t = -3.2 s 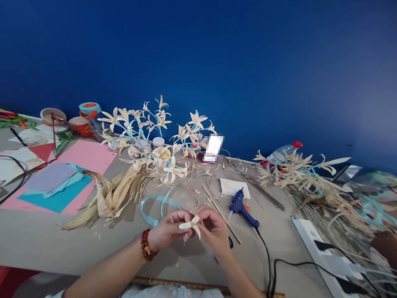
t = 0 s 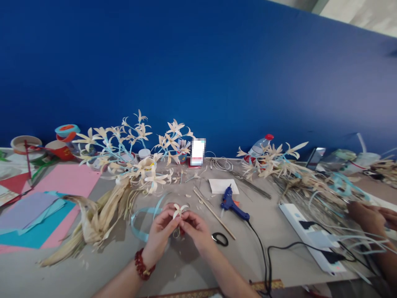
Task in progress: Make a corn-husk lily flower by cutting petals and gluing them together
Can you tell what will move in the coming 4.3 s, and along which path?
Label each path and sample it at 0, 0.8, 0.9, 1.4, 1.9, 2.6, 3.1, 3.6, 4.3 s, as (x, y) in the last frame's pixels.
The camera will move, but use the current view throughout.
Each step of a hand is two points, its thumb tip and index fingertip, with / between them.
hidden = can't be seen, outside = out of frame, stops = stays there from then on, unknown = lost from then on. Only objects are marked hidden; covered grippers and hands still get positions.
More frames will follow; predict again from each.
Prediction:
blue hot glue gun: (230, 203) (229, 201) (229, 201) (249, 193) (203, 236) (200, 232) hidden hidden (200, 234)
right hand: (181, 221)/(182, 222) (234, 210)/(232, 199) (232, 209)/(231, 201) (248, 200)/(246, 193) (205, 245)/(201, 233) (201, 240)/(198, 236) unknown

